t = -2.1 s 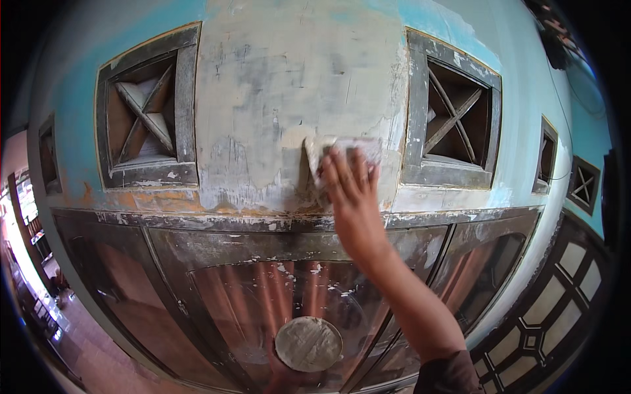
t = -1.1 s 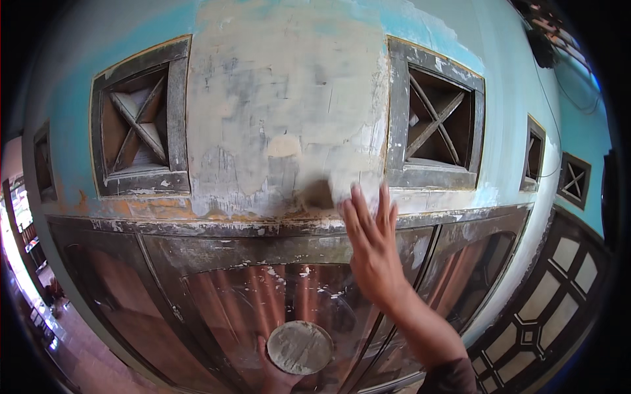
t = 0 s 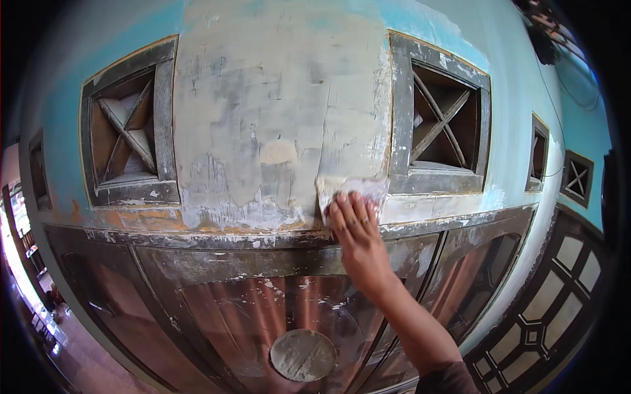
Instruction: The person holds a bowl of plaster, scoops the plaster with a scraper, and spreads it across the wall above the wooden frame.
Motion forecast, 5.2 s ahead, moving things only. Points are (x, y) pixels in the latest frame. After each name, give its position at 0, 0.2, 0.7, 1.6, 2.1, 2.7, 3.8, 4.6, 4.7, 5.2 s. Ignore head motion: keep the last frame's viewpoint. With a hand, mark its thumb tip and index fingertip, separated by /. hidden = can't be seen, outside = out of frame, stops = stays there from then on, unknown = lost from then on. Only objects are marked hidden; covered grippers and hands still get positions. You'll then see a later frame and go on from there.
round bowl of plaster: (303, 356) (308, 359) (293, 366) (319, 366) (338, 355) (353, 348) (356, 355) (353, 356) stops
flat red plaster scraper: (351, 199) (349, 243) (347, 162) (379, 308) (391, 306) (396, 309) (401, 321) (398, 341) (393, 341) (423, 320)
left hand: (262, 346)/(298, 335) (267, 349)/(298, 341) (252, 359)/(289, 345) (268, 355)/(307, 343) (286, 344)/(326, 332) (305, 339)/(343, 325) (311, 344)/(348, 333) (307, 346)/(341, 335) stops
right hand: (347, 237)/(335, 204) (344, 278)/(336, 252) (350, 201)/(329, 167) (395, 320)/(392, 311) (403, 316)/(402, 309) (408, 317)/(407, 311) (413, 327)/(412, 324) (413, 342)/(409, 339) (408, 346)/(402, 340) (438, 325)/(431, 315)

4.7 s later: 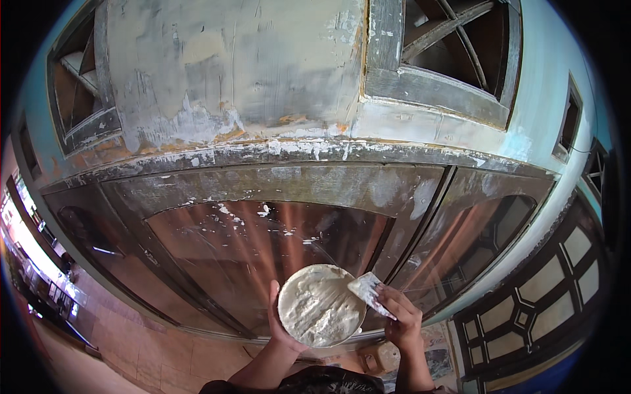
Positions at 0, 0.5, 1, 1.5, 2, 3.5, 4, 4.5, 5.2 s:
round bowl of plaster: (321, 305) (318, 304) (314, 300) (312, 316) (267, 306) (211, 290) (209, 289) (212, 285) (225, 278)
flat red plaster scraper: (372, 295) (412, 276) (376, 285) (357, 280) (391, 281) (223, 308) (209, 298) (218, 301) (277, 200)
left hand: (273, 285)/(312, 277) (271, 285)/(310, 275) (259, 285)/(299, 271) (259, 298)/(303, 288) (214, 289)/(252, 274) (175, 275)/(203, 260) (168, 275)/(202, 260) (169, 271)/(206, 255) unknown
right hand: (389, 304)/(381, 297) (428, 287)/(423, 272) (392, 277)/(382, 262) (368, 273)/(357, 269) (402, 281)/(393, 274) (254, 333)/(222, 316) (243, 319)/(209, 307) (252, 320)/(216, 313) (302, 213)/(299, 176)

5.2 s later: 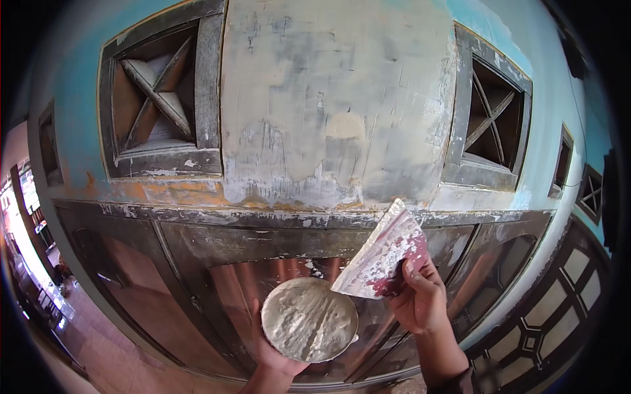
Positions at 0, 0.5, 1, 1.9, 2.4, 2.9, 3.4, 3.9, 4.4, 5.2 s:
round bowl of plaster: (312, 324) (335, 316) (348, 313) (328, 310) (272, 314) (240, 315) (244, 316) (248, 316) (252, 316) (258, 323)
flat red plaster scraper: (385, 256) (349, 310) (365, 311) (492, 142) outside outside outside (291, 28) outside (318, 139)
right hand: (407, 264)/(399, 239) (377, 333)/(352, 320) (398, 325)/(374, 318) (508, 170)/(509, 153) (405, 7)/outside outside outside (298, 59)/(271, 32) (324, 13)/outside (328, 182)/(295, 146)

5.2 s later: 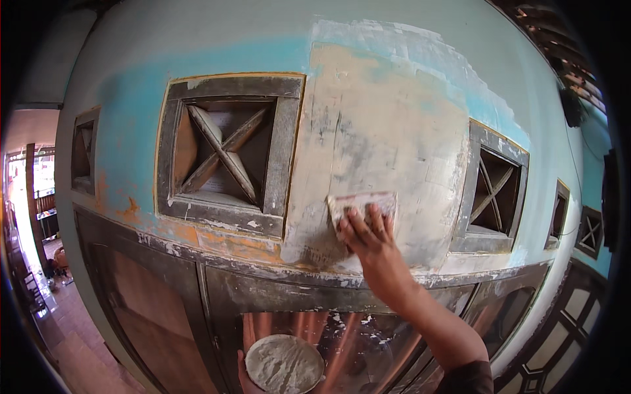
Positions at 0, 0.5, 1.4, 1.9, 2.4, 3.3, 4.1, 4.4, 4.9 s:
round bowl of plaster: (284, 364) (276, 373) (276, 365) (286, 371) (346, 376) (379, 379) (383, 376) (389, 375) (378, 375)
flat red plaster scraper: (362, 218) (350, 294) (360, 179) (340, 312) (389, 339) (414, 352) (426, 349) (426, 353) (440, 356)
left hand: (240, 353)/(271, 344) (230, 362)/(265, 350) (229, 356)/(256, 344) (241, 361)/(277, 348) (299, 364)/(336, 352) (335, 370)/(370, 358) (343, 366)/(375, 355) (349, 366)/(381, 355) (341, 365)/(371, 353)
right hand: (366, 252)/(345, 221) (356, 328)/(342, 298) (342, 209)/(335, 178) (350, 340)/(338, 314) (402, 351)/(399, 340) (421, 363)/(418, 356) (433, 359)/(432, 351) (433, 364)/(432, 357) (448, 355)/(442, 344)

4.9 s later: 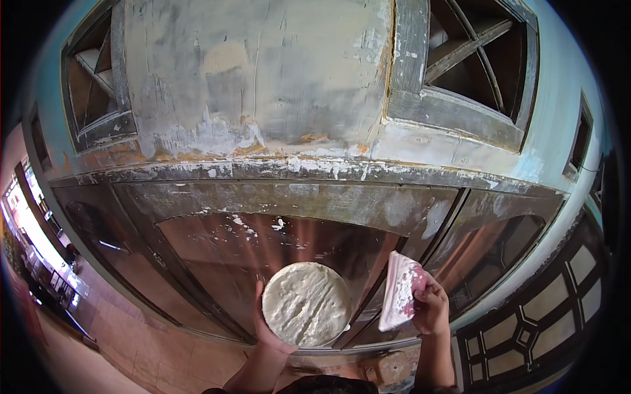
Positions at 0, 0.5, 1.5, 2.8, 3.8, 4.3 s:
round bowl of plaster: (307, 304) (328, 323) (313, 314) (269, 309) (257, 303) (253, 303)
flat red plaster scraper: (403, 290) (369, 297) (347, 320) (278, 317) (295, 262) (281, 278)
left hand: (259, 285)/(296, 273) (281, 301)/(319, 295) (265, 295)/(310, 285) (224, 285)/(265, 278) (213, 279)/(247, 271) (211, 279)/(242, 272)
right hand: (414, 292)/(409, 271) (385, 293)/(376, 277) (370, 344)/(358, 325) (312, 347)/(277, 329) (314, 271)/(310, 248) (294, 296)/(284, 285)

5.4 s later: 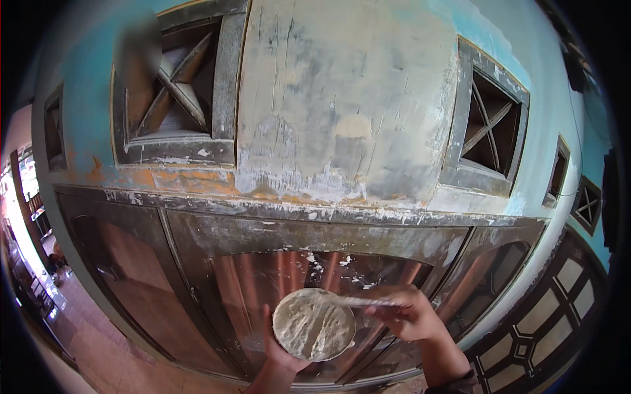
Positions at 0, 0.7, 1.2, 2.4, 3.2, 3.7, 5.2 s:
round bowl of plaster: hidden (310, 321) (301, 324) (361, 323) (366, 317) hidden hidden
flat red plaster scraper: (365, 301) (353, 301) (326, 291) (454, 248) (447, 206) (443, 214) (444, 216)
right hand: (372, 313)/(361, 308) (365, 307)/(356, 301) (349, 298)/(340, 293) (462, 265)/(465, 248) (437, 233)/(435, 212) (435, 241)/(430, 221) (435, 244)/(433, 224)

